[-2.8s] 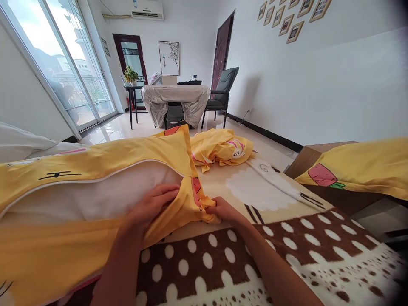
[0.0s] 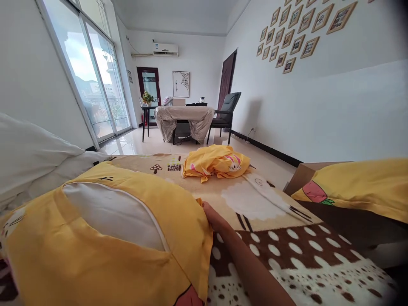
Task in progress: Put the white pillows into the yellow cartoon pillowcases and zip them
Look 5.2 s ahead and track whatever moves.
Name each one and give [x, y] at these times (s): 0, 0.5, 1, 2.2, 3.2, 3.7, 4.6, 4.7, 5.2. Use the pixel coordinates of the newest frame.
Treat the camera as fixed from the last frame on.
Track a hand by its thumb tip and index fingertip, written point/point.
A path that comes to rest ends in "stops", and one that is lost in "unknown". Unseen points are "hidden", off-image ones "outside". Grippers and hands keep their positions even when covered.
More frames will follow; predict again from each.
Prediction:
white pillow in yellow cartoon pillowcase: [115, 228] [84, 219] [158, 189] [166, 199] stops
right hand: [191, 206]/[192, 208] [210, 142]/[219, 149] [206, 187]/[213, 194] [219, 228]/[226, 229] [195, 221]/[190, 220] [201, 235]/[196, 239] [172, 234]/[169, 236] [176, 234]/[171, 237] [181, 235]/[174, 240]

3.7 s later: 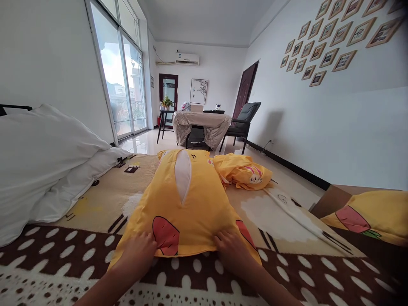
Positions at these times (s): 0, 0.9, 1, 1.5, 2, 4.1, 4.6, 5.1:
left hand: [148, 254]/[154, 256] [173, 243]/[176, 247] [173, 245]/[176, 248] [156, 246]/[165, 246] [157, 228]/[142, 244] [157, 210]/[157, 205] unknown
right hand: [223, 246]/[218, 249] [194, 239]/[190, 241] [197, 240]/[192, 242] [202, 242]/[194, 246] [208, 218]/[209, 204] [232, 219]/[231, 219] [227, 217]/[221, 213] [241, 213]/[239, 214]

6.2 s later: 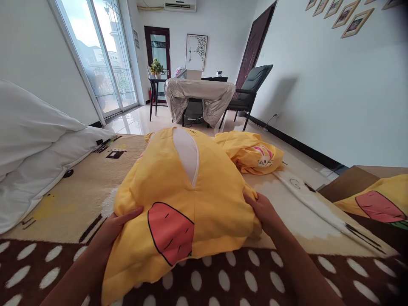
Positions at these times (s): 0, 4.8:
white pillow in yellow cartoon pillowcase: [186, 194] [189, 262]
right hand: [239, 193]/[237, 196] outside

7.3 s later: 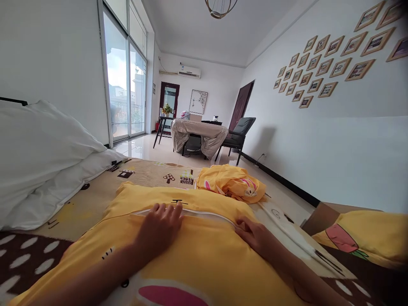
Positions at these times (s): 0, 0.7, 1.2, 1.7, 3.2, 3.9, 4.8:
white pillow in yellow cartoon pillowcase: [185, 245] [188, 251] [183, 267] [192, 269] [184, 202] [193, 200] [197, 199]
left hand: [180, 217]/[180, 209] [157, 227]/[161, 230] [147, 300]/outside [139, 249]/[149, 244] [160, 225]/[172, 224] [139, 208]/[138, 214] [141, 209]/[136, 214]
right hand: [236, 228]/[236, 227] [247, 250]/[242, 228] [281, 283]/[270, 254] [300, 263]/[282, 258] [179, 232]/[175, 224] [183, 226]/[179, 225] [166, 232]/[156, 225]

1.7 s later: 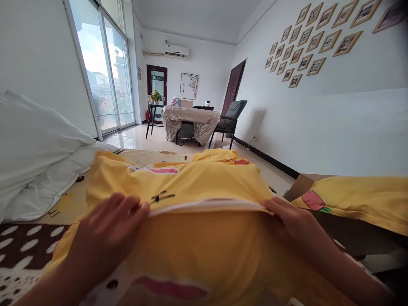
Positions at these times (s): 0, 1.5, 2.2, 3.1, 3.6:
white pillow in yellow cartoon pillowcase: [185, 228] [177, 182] [186, 180] stops
left hand: [137, 214]/[146, 212] [157, 203]/[168, 202] [135, 189]/[136, 195] [137, 191]/[134, 196] [139, 189]/[135, 194]
right hand: [272, 216]/[259, 214] [174, 206]/[170, 201] [178, 202]/[175, 202] [162, 208]/[153, 203] [158, 212]/[151, 208]

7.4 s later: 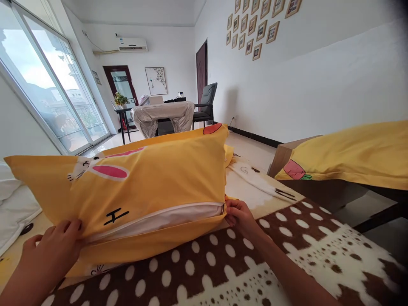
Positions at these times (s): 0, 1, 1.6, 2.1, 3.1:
left hand: [77, 230]/[82, 232] [221, 218]/[223, 225] [220, 219]/[221, 223] [217, 218]/[222, 216] [213, 217]/[218, 222]
right hand: [224, 208]/[229, 214] [221, 213]/[228, 221] [221, 216]/[228, 223] [221, 217]/[228, 223] [221, 214]/[214, 206]

